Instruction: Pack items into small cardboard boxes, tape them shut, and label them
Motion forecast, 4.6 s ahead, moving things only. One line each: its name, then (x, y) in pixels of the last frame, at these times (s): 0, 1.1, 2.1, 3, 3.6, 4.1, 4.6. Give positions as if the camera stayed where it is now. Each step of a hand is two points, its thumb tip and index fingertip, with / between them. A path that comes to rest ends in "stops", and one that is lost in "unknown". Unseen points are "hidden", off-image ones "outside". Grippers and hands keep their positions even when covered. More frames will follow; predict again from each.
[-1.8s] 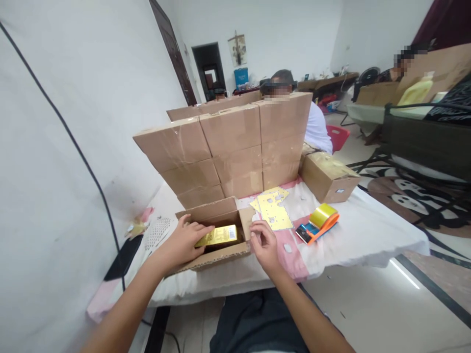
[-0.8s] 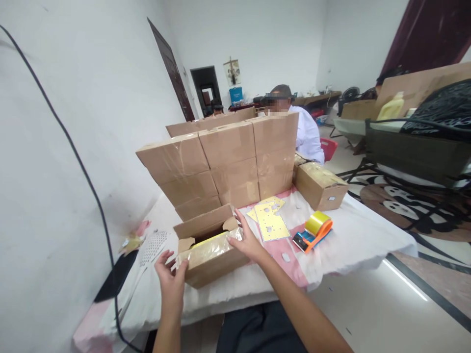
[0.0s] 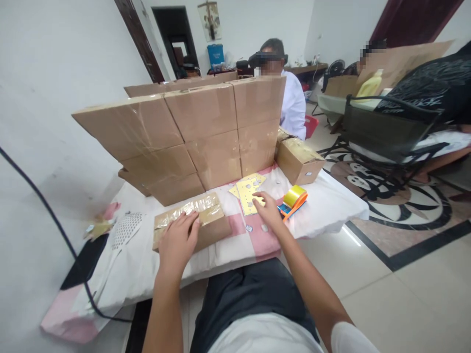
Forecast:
orange tape dispenser with yellow roll: (293, 203) (293, 203) (293, 203) (289, 201) (290, 205) (277, 218) hidden
small blue-edged label: hidden (239, 188) (233, 208) (249, 228) stops
left hand: (198, 222)/(201, 214) (197, 223)/(199, 214) (194, 222)/(197, 213) (196, 222)/(197, 212) (216, 220)/(205, 211) (248, 225)/(249, 219) (284, 238)/(287, 247)
right hand: (253, 200)/(250, 196) (237, 190)/(240, 189) (234, 207)/(230, 199) (289, 196)/(293, 193) (291, 190)/(291, 196) (281, 206)/(275, 206) unknown

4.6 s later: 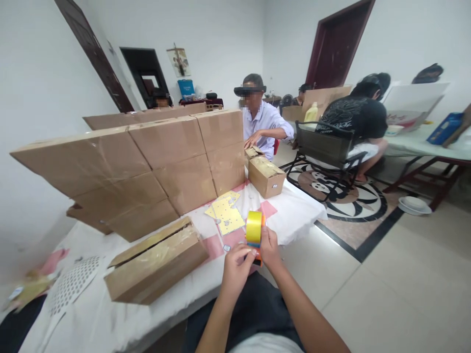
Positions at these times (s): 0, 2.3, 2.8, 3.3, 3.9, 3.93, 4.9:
orange tape dispenser with yellow roll: hidden hidden (253, 249) (260, 231) (265, 216) stops
strip of clear tape: hidden (248, 286) (255, 292) (225, 276) (196, 269) (195, 270) (160, 301)
left hand: (255, 249)/(260, 258) (250, 267)/(253, 277) (258, 275)/(258, 286) (228, 265)/(231, 271) (194, 264)/(198, 259) (193, 265)/(197, 259) (156, 294)/(140, 267)

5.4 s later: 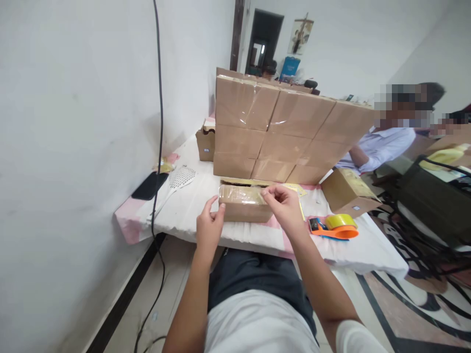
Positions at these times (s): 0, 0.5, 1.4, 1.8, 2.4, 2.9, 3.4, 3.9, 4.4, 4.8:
strip of clear tape: (241, 196) (233, 189) (226, 187) (225, 186) (224, 187) (223, 187) (227, 185) hidden hidden hidden
left hand: (226, 205)/(220, 197) (222, 189)/(224, 180) (221, 191)/(219, 178) (220, 194)/(220, 182) (217, 196)/(225, 194) (218, 197)/(225, 195) (220, 195)/(226, 194) (222, 203)/(223, 193) stops
right hand: (259, 194)/(262, 201) (240, 181)/(245, 187) (230, 182)/(231, 187) (230, 183)/(230, 186) (228, 183)/(230, 186) (222, 184)/(232, 179) (228, 174)/(232, 180) (314, 223)/(310, 222) (298, 202)/(300, 199) (301, 197)/(298, 198)

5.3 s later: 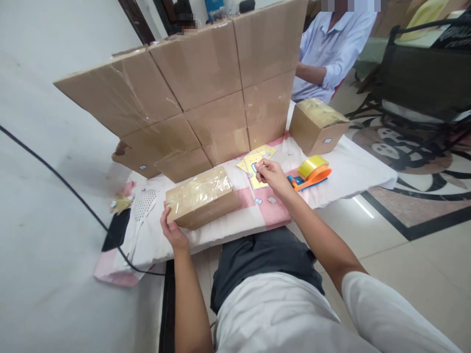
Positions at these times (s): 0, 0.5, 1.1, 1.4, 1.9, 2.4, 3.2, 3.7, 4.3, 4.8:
small cardboard box with glossy taped flaps: (202, 198) (202, 199) (200, 199) (200, 199) (200, 199) (199, 199) (200, 199) (198, 198) (193, 203) (232, 184)
small blue-edged label: (255, 168) (234, 187) (230, 189) (232, 188) (231, 189) (229, 191) (231, 191) (229, 187) (222, 209) (278, 194)
left hand: (171, 220)/(169, 207) (171, 221)/(169, 208) (167, 223)/(167, 207) (166, 223)/(164, 207) (167, 221)/(165, 206) (165, 222)/(166, 204) (166, 222)/(164, 204) (168, 221)/(162, 204) (155, 222)/(158, 201) (174, 210)/(188, 198)
right hand: (253, 163)/(260, 171) (232, 183)/(240, 190) (227, 186)/(232, 199) (236, 186)/(238, 191) (231, 190)/(231, 192) (230, 191)/(227, 190) (231, 191)/(228, 190) (231, 191)/(226, 189) (222, 225)/(221, 175) (257, 216)/(285, 166)

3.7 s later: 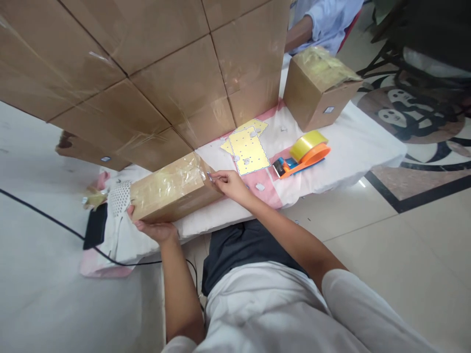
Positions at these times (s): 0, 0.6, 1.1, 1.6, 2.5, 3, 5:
small cardboard box with glossy taped flaps: (174, 191) (166, 200) (203, 179) (259, 145) (333, 100) (324, 93) hidden
small blue-edged label: (210, 176) (203, 202) (262, 189) hidden hidden hidden hidden
left hand: (137, 223)/(130, 203) (124, 224)/(128, 199) (146, 208)/(165, 191) (168, 201)/(181, 193) (181, 201)/(189, 196) (184, 201)/(191, 197) (85, 252)/(90, 264)
right hand: (212, 181)/(206, 179) (199, 224)/(193, 166) (238, 214)/(271, 152) unknown

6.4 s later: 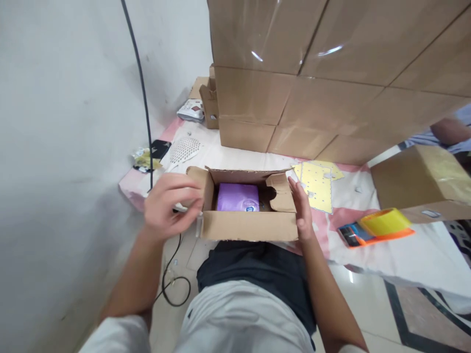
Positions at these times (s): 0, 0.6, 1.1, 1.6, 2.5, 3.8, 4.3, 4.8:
small cardboard box with notched flaps: (247, 205) (245, 206) (253, 211) (249, 210) (276, 192) (293, 175) (282, 177) (275, 174)
purple tissue pack: (238, 198) (245, 207) (244, 210) (243, 214) (272, 181) (231, 182) (230, 189) hidden
left hand: (206, 200)/(204, 192) (237, 224)/(263, 212) unknown
right hand: (302, 221)/(297, 182) (301, 203)/(287, 165) (308, 207)/(296, 171) (307, 207)/(293, 170) (312, 205)/(320, 177) (309, 194)/(337, 180) (311, 195)/(330, 175) (307, 193)/(306, 172)

